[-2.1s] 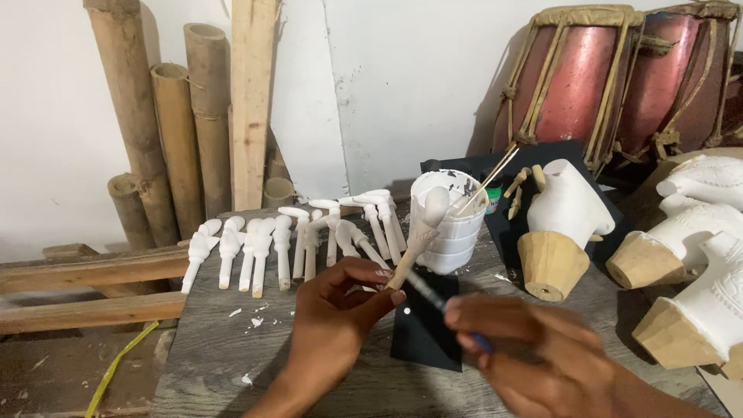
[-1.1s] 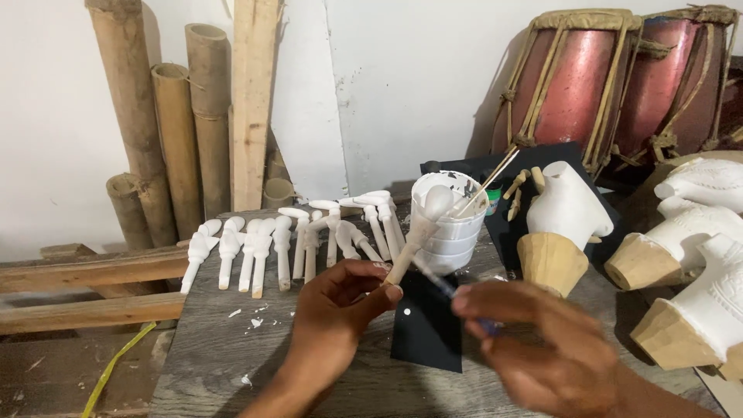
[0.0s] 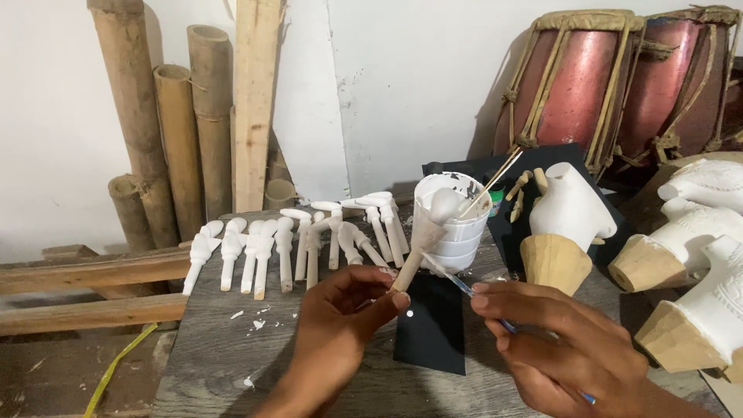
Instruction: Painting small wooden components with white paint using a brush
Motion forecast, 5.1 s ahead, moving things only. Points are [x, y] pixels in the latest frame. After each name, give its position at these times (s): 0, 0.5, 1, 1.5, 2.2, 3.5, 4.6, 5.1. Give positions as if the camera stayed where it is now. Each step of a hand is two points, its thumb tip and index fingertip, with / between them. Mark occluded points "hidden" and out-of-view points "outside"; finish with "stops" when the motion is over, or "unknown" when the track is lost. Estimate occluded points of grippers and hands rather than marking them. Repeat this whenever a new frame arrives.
white-painted carved wooden puppet arm: [424, 240] [432, 245] [433, 246] [428, 243] [429, 240] [373, 195] [359, 187] [385, 201]
thin blue-handled paintbrush: [485, 305] [484, 309] [481, 309] [468, 335] [479, 315] [457, 182] [529, 176] [545, 180]
left hand: [405, 299]/[391, 284] [409, 301]/[395, 289] [408, 303]/[392, 290] [404, 299]/[387, 289] [403, 296]/[389, 277] [345, 258]/[346, 234] [336, 254]/[339, 236] [358, 261]/[358, 257]
right hand: [491, 342]/[490, 339] [490, 336]/[488, 321] [504, 375]/[485, 299] [477, 369]/[488, 376] [490, 352]/[500, 354] [451, 197]/[452, 192] [533, 176]/[556, 170] [562, 184]/[589, 176]

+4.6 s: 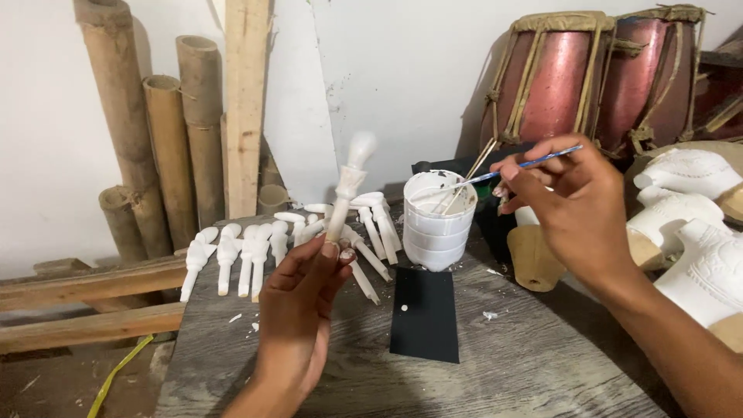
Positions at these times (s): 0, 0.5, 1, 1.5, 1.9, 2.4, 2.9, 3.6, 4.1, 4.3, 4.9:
white-painted carved wooden puppet arm: [347, 188] [372, 200] [408, 224] [408, 226] [400, 222] [401, 223] [400, 220] [403, 226] stops
thin blue-handled paintbrush: [505, 171] [520, 174] [499, 244] [466, 297] [456, 286] [460, 284] [441, 309] [441, 300] [450, 295] [454, 295] [455, 301]
left hand: [328, 253]/[329, 236] [348, 259]/[349, 255] [387, 283]/[373, 277] [385, 283]/[373, 274] [382, 283]/[369, 274] [382, 285]/[365, 279] [380, 281]/[366, 276] [383, 284]/[367, 279] stops
right hand: [508, 171]/[529, 164] [535, 177]/[558, 168] [501, 249]/[535, 243] [475, 320]/[490, 321] [467, 311]/[474, 306] [476, 310]/[487, 322] [452, 327]/[443, 331] [455, 334]/[473, 344] [456, 323]/[472, 330] [459, 324]/[472, 331] [463, 333]/[484, 344]

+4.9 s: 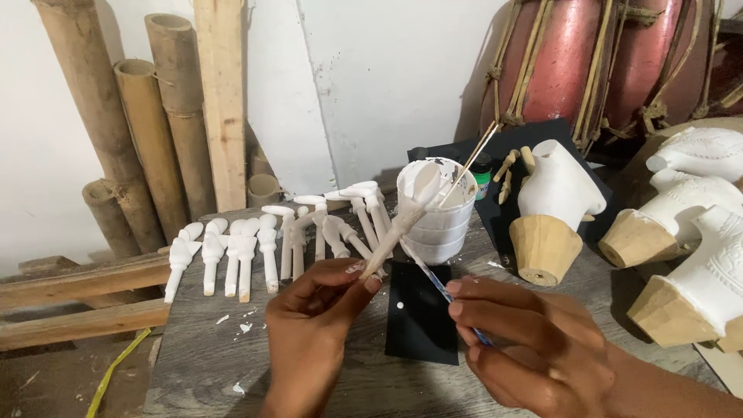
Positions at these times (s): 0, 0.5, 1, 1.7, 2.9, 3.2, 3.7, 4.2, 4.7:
thin blue-handled paintbrush: [455, 307] [447, 304] [465, 292] [455, 300] [441, 319] [444, 315] [442, 317] [464, 301] [438, 340]
right hand: [464, 343]/[488, 355] [459, 354]/[472, 355] [478, 329]/[475, 328] [456, 327]/[463, 335] [453, 350]/[452, 354] [453, 350]/[453, 348] [459, 361]/[457, 355] [468, 341]/[468, 345] [446, 382]/[464, 393]

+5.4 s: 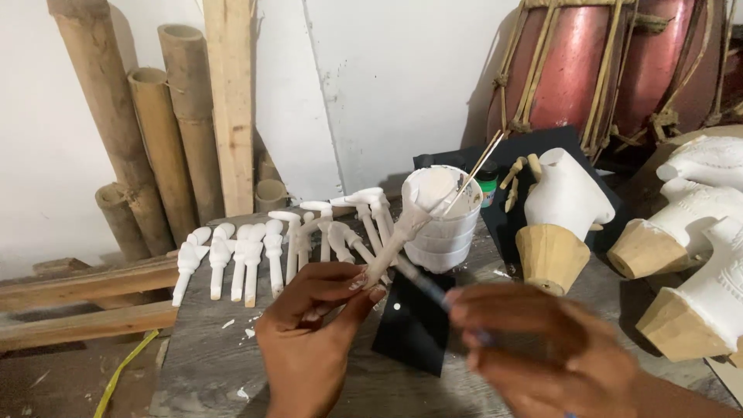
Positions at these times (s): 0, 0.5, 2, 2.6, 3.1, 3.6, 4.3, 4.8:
white-painted carved wooden puppet arm: [404, 229] [411, 233] [411, 230] [401, 230] [400, 230] [400, 228] [393, 228] [390, 213]
thin blue-handled paintbrush: [455, 311] [507, 288] [496, 276] [485, 291] [474, 302] [469, 306] [466, 305] [480, 292]
left hand: [379, 290]/[363, 295] [380, 291]/[366, 296] [379, 290]/[369, 295] [371, 287]/[365, 284] [372, 282]/[366, 281] [373, 282]/[362, 284] [356, 275]/[343, 279] [364, 273]/[354, 272]
right hand: [471, 366]/[470, 357] [514, 330]/[518, 325] [501, 318]/[503, 322] [487, 336]/[485, 332] [465, 346]/[474, 342] [468, 349]/[470, 344] [462, 337]/[460, 338] [475, 320]/[479, 320]

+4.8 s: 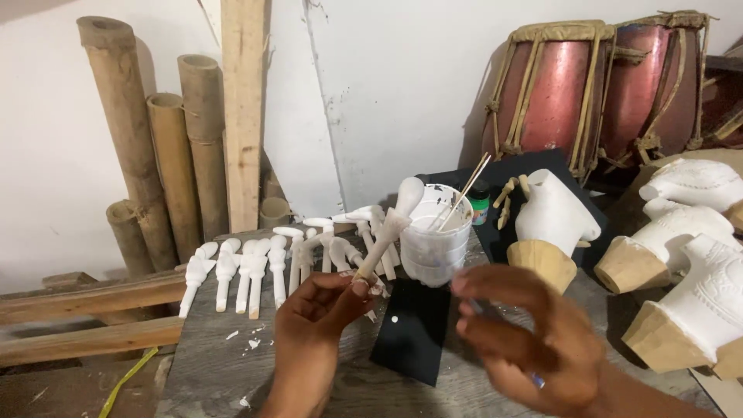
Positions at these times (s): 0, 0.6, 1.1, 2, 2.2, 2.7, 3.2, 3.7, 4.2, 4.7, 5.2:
white-painted carved wooden puppet arm: [390, 230] [396, 234] [392, 231] [393, 232] [396, 232] [397, 234] [403, 238] stops
thin blue-handled paintbrush: [470, 300] [454, 311] [437, 334] [439, 328] [455, 307] [438, 324] [450, 318] [438, 335] [436, 325] [447, 327] [428, 347]
left hand: [365, 286]/[356, 285] [370, 293]/[365, 296] [366, 291]/[362, 294] [366, 292]/[363, 289] [371, 289]/[369, 290] stops
right hand: [466, 327]/[469, 325] [463, 334]/[466, 343] [451, 367]/[448, 370] [458, 360]/[461, 363] [464, 325]/[476, 345] [446, 360]/[450, 361] [461, 336]/[465, 352] [448, 365]/[450, 369] [444, 369]/[441, 368] [446, 363]/[448, 365] [454, 393]/[440, 386]

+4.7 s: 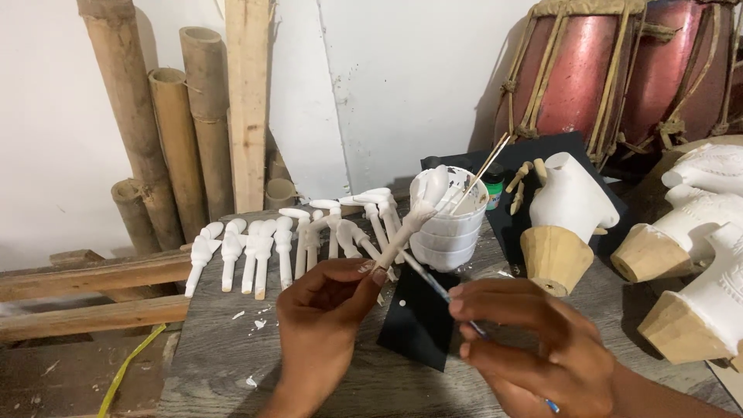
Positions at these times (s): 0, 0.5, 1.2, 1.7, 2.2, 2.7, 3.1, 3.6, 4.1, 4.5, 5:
white-painted carved wooden puppet arm: [411, 223] [413, 224] [400, 214] [401, 210] [401, 214] [357, 197] [356, 194] [364, 195] stops
thin blue-handled paintbrush: [461, 311] [440, 331] [460, 319] [444, 404] [453, 321] [470, 157] [430, 181] [445, 172] [471, 160] [435, 178] [470, 145]
left hand: [381, 275]/[374, 275] [380, 276]/[374, 272] [370, 266]/[362, 267] [372, 266]/[364, 268] [372, 269]/[364, 269] [333, 247]/[335, 245] [331, 245]/[330, 246] [335, 247]/[335, 244] [343, 253]/[342, 250] [347, 252]/[346, 248] [350, 254]/[347, 252]
right hand: [459, 347]/[461, 350] [467, 378]/[452, 370] [468, 359]/[464, 352] [624, 401]/[580, 397] unknown

